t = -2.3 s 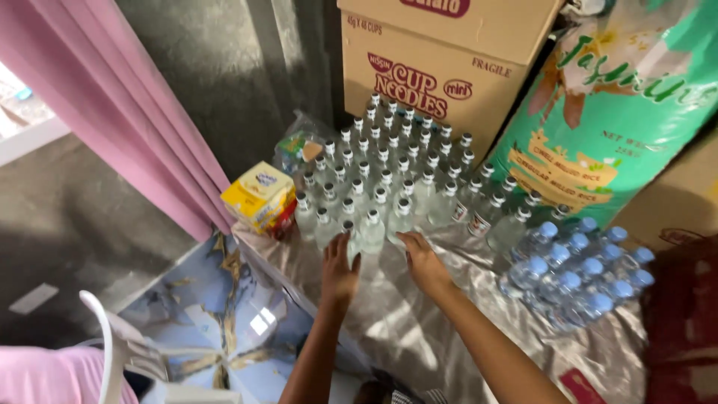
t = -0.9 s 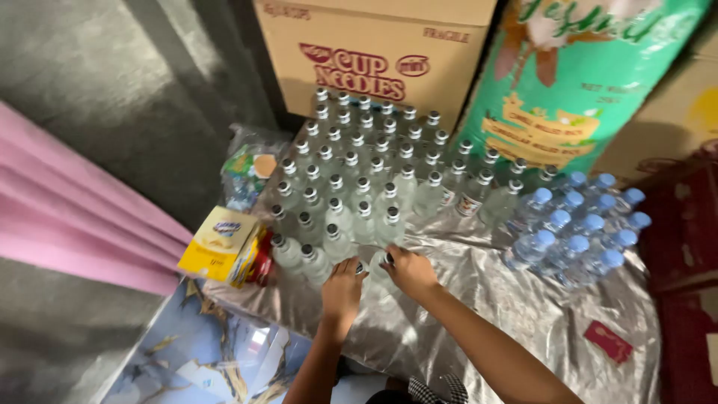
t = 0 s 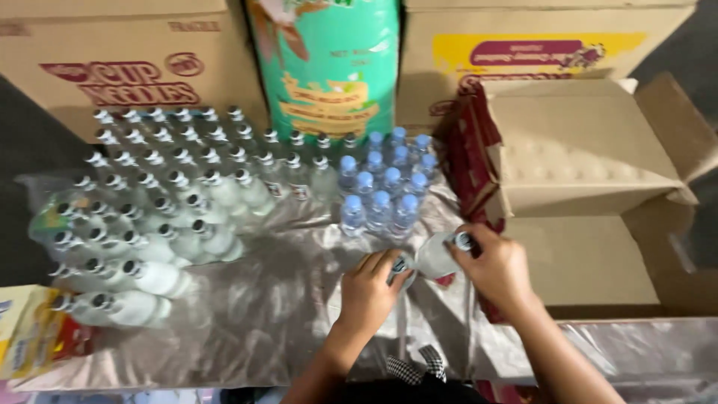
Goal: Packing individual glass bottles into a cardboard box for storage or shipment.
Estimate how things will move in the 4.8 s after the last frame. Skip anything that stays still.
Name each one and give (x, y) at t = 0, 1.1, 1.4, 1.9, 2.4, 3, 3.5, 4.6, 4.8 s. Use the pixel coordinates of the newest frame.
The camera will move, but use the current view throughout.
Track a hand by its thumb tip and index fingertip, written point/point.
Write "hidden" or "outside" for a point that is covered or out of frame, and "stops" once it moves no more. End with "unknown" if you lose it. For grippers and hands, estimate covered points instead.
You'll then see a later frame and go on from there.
clear glass bottle with black cap: (401, 268) (586, 294) (568, 306) (546, 309) (546, 311) (564, 305) stops
clear glass bottle with black cap: (441, 254) (600, 289) (581, 297) (563, 301) (560, 310) (566, 316) stops
left hand: (409, 272)/(397, 253) (587, 313)/(582, 289) (571, 324)/(566, 302) (549, 326)/(542, 310) (545, 325)/(541, 308) (519, 281)/(513, 261) (386, 247)/(379, 231) (184, 275)/(160, 251) (190, 271)/(166, 245)
right hand: (449, 249)/(460, 234) (606, 282)/(620, 277) (585, 293)/(595, 287) (570, 301)/(577, 291) (561, 309)/(570, 299) (577, 272)/(585, 264) (476, 234)/(480, 225) (241, 240)/(228, 208) (239, 238)/(226, 208)

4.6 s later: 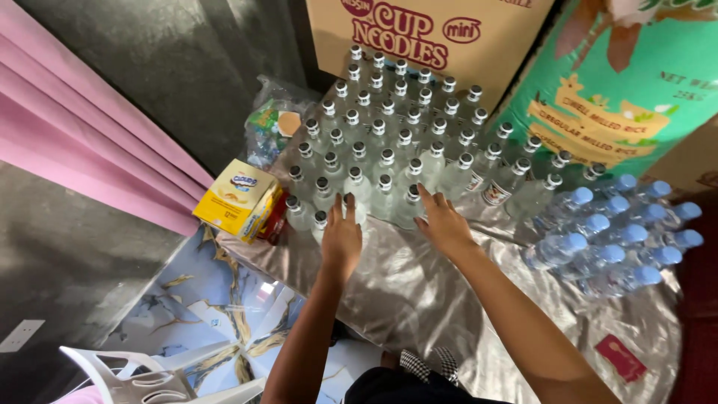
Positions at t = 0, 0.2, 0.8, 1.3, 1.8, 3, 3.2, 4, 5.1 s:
clear glass bottle with black cap: (349, 213) (349, 213) (366, 223) (422, 259) (546, 317) outside outside outside outside
clear glass bottle with black cap: (411, 208) (411, 208) (406, 213) (470, 267) (630, 352) outside outside outside outside
left hand: (356, 225)/(349, 194) (358, 223)/(352, 190) (368, 227)/(374, 213) (425, 258)/(420, 241) (544, 313)/(539, 288) outside outside outside outside
right hand: (416, 219)/(421, 184) (411, 215)/(414, 181) (410, 218)/(423, 207) (471, 261)/(486, 253) (631, 341)/(650, 333) outside outside outside outside

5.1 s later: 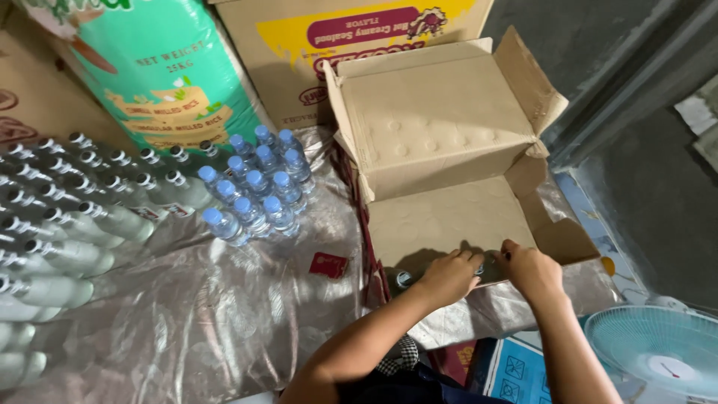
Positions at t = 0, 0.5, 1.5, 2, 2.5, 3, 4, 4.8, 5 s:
clear glass bottle with black cap: (473, 268) (452, 272) stops
clear glass bottle with black cap: (497, 261) (540, 278) stops
clear glass bottle with black cap: outside outside outside outside (17, 345) (50, 344) (147, 296) (326, 248) (388, 236)
clear glass bottle with black cap: (31, 288) (31, 288) (31, 288) (31, 288) (63, 275) (81, 284) (193, 275) (408, 208) (486, 207)
left hand: (477, 281)/(478, 260) (415, 260)/(414, 226) (113, 312)/(75, 300) (31, 340)/outside (45, 338)/(13, 329) (65, 339)/(46, 332) (164, 290)/(140, 282) (334, 249)/(313, 230) (392, 241)/(375, 219)
right hand: (497, 255)/(506, 252) (453, 226)/(462, 220) (184, 266)/(178, 249) (100, 283)/(69, 258) (86, 275)/(67, 256) (105, 275)/(108, 259) (219, 260)/(226, 240) (441, 200)/(453, 185) (511, 200)/(525, 184)

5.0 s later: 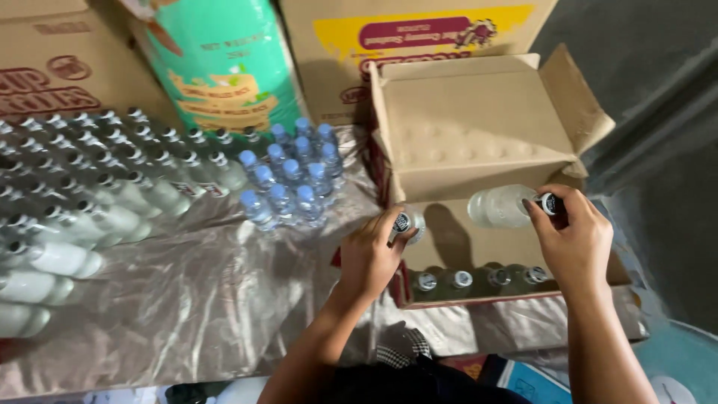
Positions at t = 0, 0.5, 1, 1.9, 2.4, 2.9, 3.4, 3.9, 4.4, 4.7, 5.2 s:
clear glass bottle with black cap: (409, 224) (576, 235) (652, 247) (626, 258) (596, 254) (572, 256) stops
clear glass bottle with black cap: (506, 206) (643, 236) (682, 257) (651, 252) (629, 248) (599, 253) stops
left hand: (412, 231)/(399, 208) (534, 244)/(528, 217) (596, 262)/(589, 245) (586, 277)/(581, 262) (565, 278)/(560, 270) (548, 270)/(554, 239) (344, 238)/(332, 211) (189, 316)/(159, 302) (129, 342)/(98, 332) (98, 324)/(67, 313) (101, 285)/(69, 268)
right hand: (529, 205)/(545, 192) (622, 237)/(640, 231) (639, 262)/(659, 254) (602, 262)/(612, 253) (588, 263)/(596, 253) (583, 242)/(592, 240) (394, 237)/(392, 227) (263, 286)/(260, 277) (212, 287)/(207, 280) (175, 273)/(166, 265) (107, 263)/(75, 251)

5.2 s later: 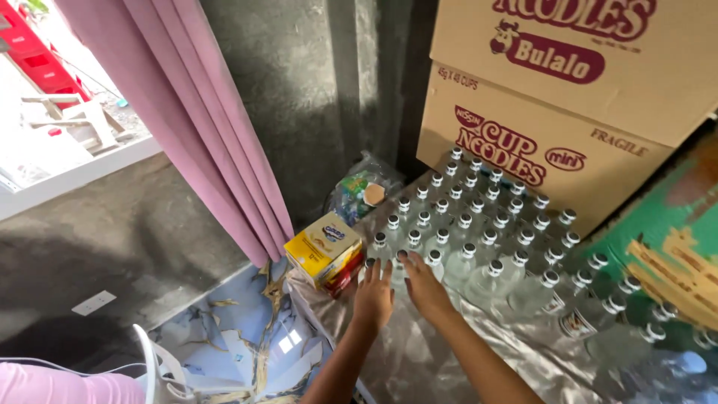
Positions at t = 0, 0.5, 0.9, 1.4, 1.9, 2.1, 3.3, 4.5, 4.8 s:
clear glass bottle with black cap: (369, 275) (369, 279) (369, 292) (381, 349) outside outside outside outside outside
clear glass bottle with black cap: (401, 272) (396, 273) (399, 285) (436, 372) outside outside outside outside outside
left hand: (390, 289)/(387, 260) (379, 284)/(379, 269) (378, 292)/(374, 279) (389, 337)/(380, 320) outside/(487, 399) outside outside outside outside
right hand: (409, 280)/(403, 254) (401, 274)/(397, 252) (400, 286)/(407, 274) (432, 351)/(444, 334) outside outside outside outside outside

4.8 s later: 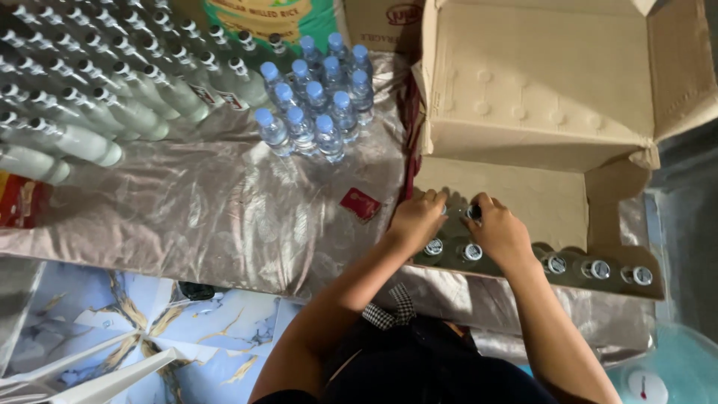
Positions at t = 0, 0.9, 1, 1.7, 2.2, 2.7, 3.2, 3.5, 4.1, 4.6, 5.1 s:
clear glass bottle with black cap: (79, 141) (79, 141) (79, 141) (79, 141) (103, 135) (107, 150) (140, 177) (162, 175) (276, 175) (474, 196) (553, 229)
clear glass bottle with black cap: (111, 105) (111, 105) (111, 105) (111, 105) (126, 107) (132, 119) (168, 154) (196, 162) (348, 172) (584, 216) (611, 237)
left hand: (446, 217)/(440, 196) (228, 157)/(217, 140) (191, 155)/(179, 139) (92, 135)/(63, 109) (118, 134)/(92, 114) (121, 148)/(104, 137) (151, 173)/(138, 163) (174, 173)/(155, 158) (290, 180)/(269, 149) (473, 207)/(469, 172) (560, 234)/(565, 208)
right hand: (466, 217)/(477, 202) (303, 155)/(304, 139) (270, 149)/(268, 133) (167, 113)/(146, 81) (158, 111)/(152, 84) (163, 122)/(169, 108) (204, 154)/(211, 139) (243, 156)/(251, 139) (406, 154)/(424, 140) (624, 210)/(651, 210) (625, 234)/(649, 228)

